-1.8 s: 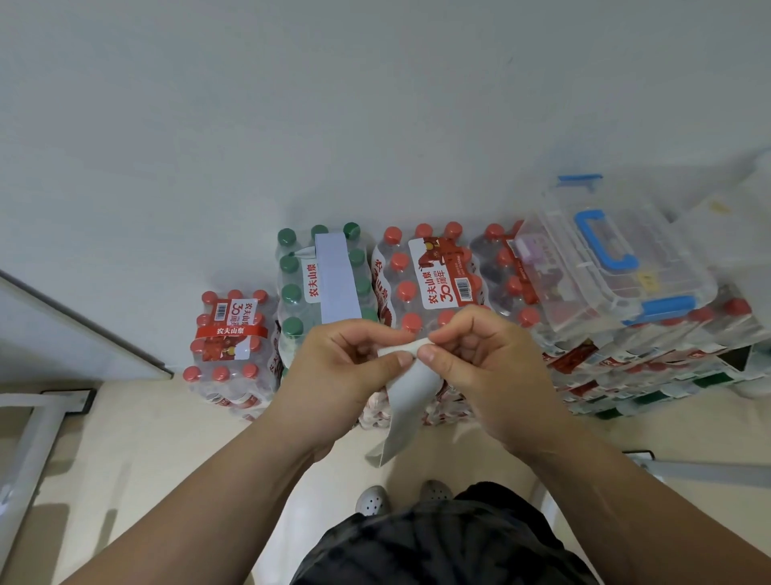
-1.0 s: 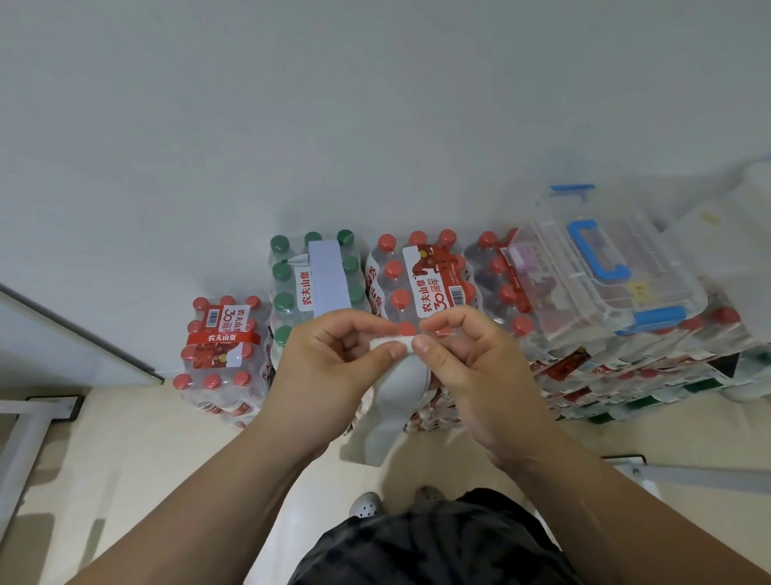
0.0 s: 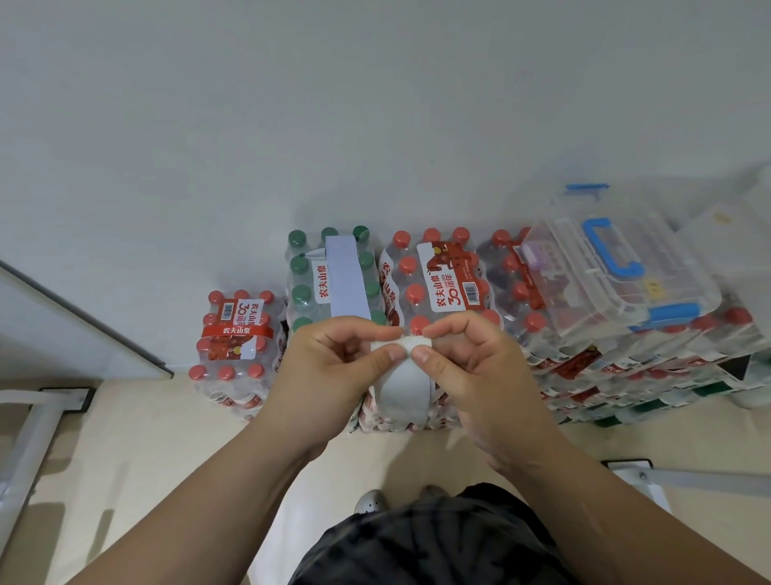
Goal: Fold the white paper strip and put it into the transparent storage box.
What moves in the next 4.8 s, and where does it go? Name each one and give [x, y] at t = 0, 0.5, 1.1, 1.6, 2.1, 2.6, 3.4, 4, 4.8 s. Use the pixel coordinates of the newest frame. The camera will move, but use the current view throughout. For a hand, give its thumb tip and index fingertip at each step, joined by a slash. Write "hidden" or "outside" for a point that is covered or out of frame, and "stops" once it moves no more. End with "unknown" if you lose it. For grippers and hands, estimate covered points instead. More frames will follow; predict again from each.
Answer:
white paper strip: [402, 374] [409, 389] [456, 352] [542, 311] [580, 289] [568, 308] [556, 290] [538, 292] [541, 289]
left hand: [404, 346]/[403, 334] [399, 351]/[405, 332] [439, 321]/[436, 313] [519, 296]/[502, 289] [555, 280]/[561, 267] [544, 290]/[555, 271] [551, 275]/[549, 257] [522, 267]/[518, 259] [529, 257]/[527, 249]
right hand: [419, 348]/[425, 337] [419, 348]/[425, 336] [460, 315]/[475, 305] [557, 280]/[554, 275] [600, 270]/[601, 278] [575, 287]/[589, 283] [571, 270]/[565, 257] [545, 276]/[554, 250] [544, 274]/[547, 276]

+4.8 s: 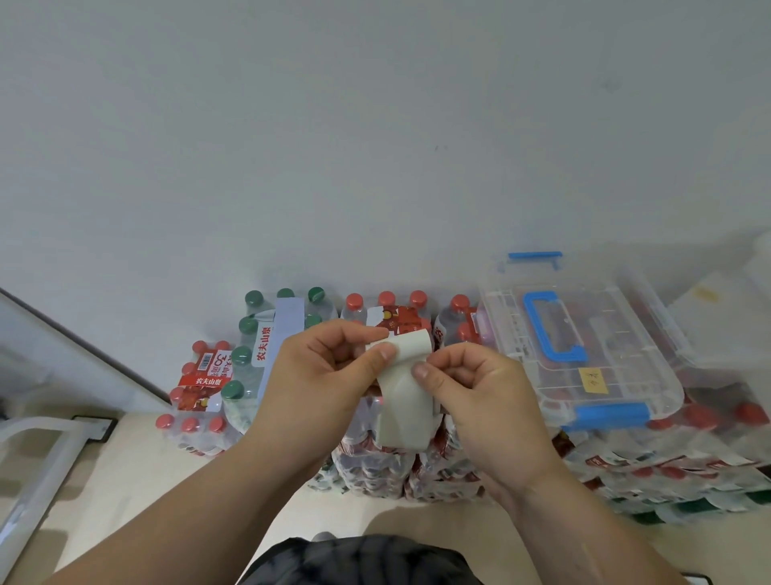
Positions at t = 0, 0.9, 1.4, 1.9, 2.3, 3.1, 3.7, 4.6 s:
white paper strip: [405, 384] [400, 380] [404, 362] [411, 344] [406, 344] [387, 353] [388, 338] [386, 327]
left hand: [387, 347]/[389, 339] [385, 368]/[382, 348] [386, 337]/[388, 315] [400, 323]/[405, 299] [406, 327]/[401, 294] [371, 340]/[377, 315] [382, 334]/[382, 313] [391, 330]/[390, 312]
right hand: [415, 365]/[420, 367] [406, 343]/[415, 355] [424, 332]/[425, 325] [425, 326]/[425, 306] [428, 312]/[421, 301] [401, 324]/[396, 313] [401, 326]/[398, 306] [403, 322]/[404, 298]

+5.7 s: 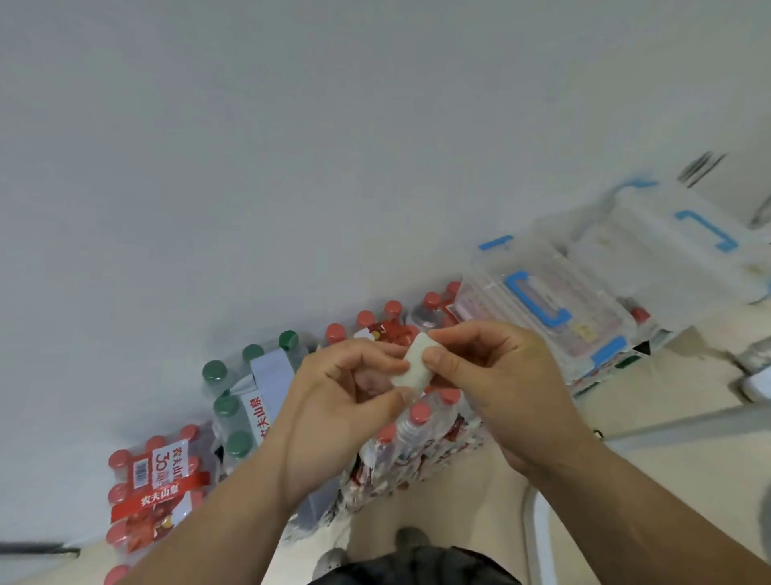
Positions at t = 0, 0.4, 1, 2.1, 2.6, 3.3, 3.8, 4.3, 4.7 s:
white paper strip: [416, 362] [479, 360] [699, 331] [635, 258] [619, 266] [621, 273] [621, 271] [619, 258] [622, 271]
transparent lid with yellow sticker: [614, 263] [614, 263] [614, 263] [620, 245] stops
small transparent storage box: [612, 270] [612, 270] [612, 270] [618, 252] [610, 255] stops
left hand: [410, 390]/[405, 374] [479, 379]/[476, 349] [683, 355]/[715, 353] [642, 295]/[639, 277] [621, 303]/[618, 284] [616, 301]/[614, 290] [614, 300]/[611, 288] [616, 273]/[608, 275] [625, 303]/[612, 292]
right hand: [429, 354]/[429, 336] [486, 357]/[502, 339] [707, 332]/[700, 328] [634, 293]/[627, 293] [624, 294]/[627, 291] [624, 297]/[635, 293] [624, 295]/[628, 289] stops

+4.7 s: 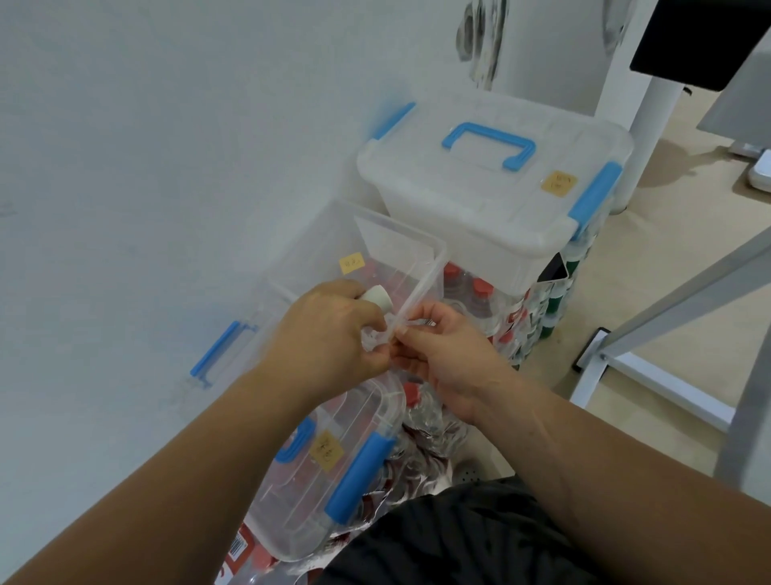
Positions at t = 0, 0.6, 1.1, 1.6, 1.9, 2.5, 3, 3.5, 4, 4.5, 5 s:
white paper strip: [375, 299] [374, 294] [369, 295] [353, 287] [356, 289] [349, 275] [327, 225] [292, 184] [217, 288] [209, 504] [131, 455]
transparent lid with yellow sticker: [358, 268] [357, 261] [356, 260] [352, 261] [351, 260] [348, 257] [338, 239] [349, 204] [312, 260] [270, 415] [219, 455]
small transparent storage box: [360, 276] [360, 270] [359, 270] [358, 270] [357, 269] [358, 270] [372, 278] [376, 274] [360, 280] stops
left hand: [390, 350]/[379, 332] [388, 339]/[376, 323] [376, 342]/[369, 329] [364, 331]/[363, 317] [362, 333]/[360, 321] [368, 308]/[361, 298] [344, 254]/[334, 262] [315, 224]/[304, 230] [272, 313]/[260, 309] [284, 524]/[256, 500] [177, 447]/[175, 444]
right hand: [396, 331]/[399, 318] [389, 330]/[393, 320] [387, 327]/[389, 317] [386, 329]/[385, 320] [383, 329]/[383, 321] [384, 301]/[387, 314] [384, 313]/[382, 325] [392, 309]/[390, 319] [440, 242]/[416, 276] [340, 373]/[339, 336] [305, 383]/[320, 334]

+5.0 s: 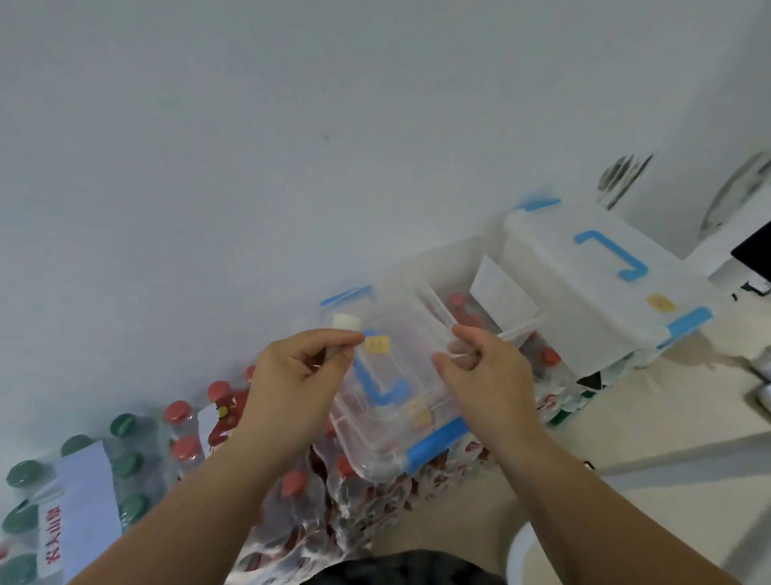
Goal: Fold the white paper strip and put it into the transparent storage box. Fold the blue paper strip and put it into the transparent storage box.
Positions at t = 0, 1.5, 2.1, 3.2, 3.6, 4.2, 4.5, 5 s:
white paper strip: [345, 328] [447, 287] [422, 307] [439, 303] stops
transparent lid with yellow sticker: [383, 362] [398, 330] [398, 332] [390, 329] [370, 359] [380, 362] [384, 366] [386, 355]
left hand: [346, 344]/[365, 338] [474, 308]/[425, 274] [466, 317]/[426, 269] [433, 312]/[392, 273] [359, 343]/[310, 304] [375, 454]/[315, 321] [379, 448]/[317, 322] [387, 446]/[319, 321]
right hand: [436, 350]/[454, 321] [439, 274]/[450, 286] [420, 305]/[433, 310] [439, 277]/[438, 273] [397, 333]/[414, 313] [381, 360]/[412, 328] [391, 357]/[419, 328] [379, 335]/[412, 312]

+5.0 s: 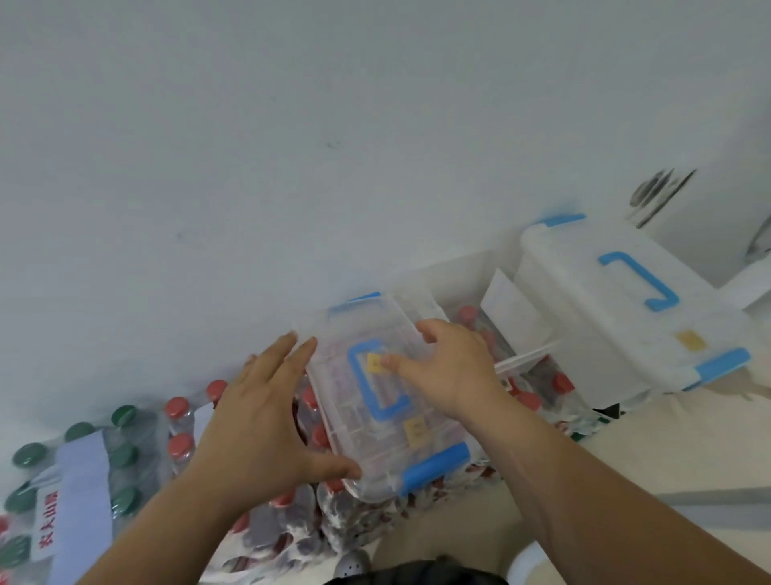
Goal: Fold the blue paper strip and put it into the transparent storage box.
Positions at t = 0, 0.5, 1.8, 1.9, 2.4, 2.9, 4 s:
transparent lid with yellow sticker: [379, 376] [385, 363] [502, 305] [503, 304] [499, 303] [495, 307] [494, 318]
left hand: [366, 480]/[313, 335] [362, 458]/[311, 317] [492, 357]/[450, 281] [492, 354]/[451, 279] [485, 342]/[445, 271] [473, 353]/[452, 259] [268, 388]/[232, 332]
right hand: [374, 354]/[415, 329] [400, 328]/[427, 299] [476, 313]/[501, 282] [476, 315]/[502, 283] [462, 323]/[493, 284] [463, 311]/[487, 270] [271, 367]/[279, 311]

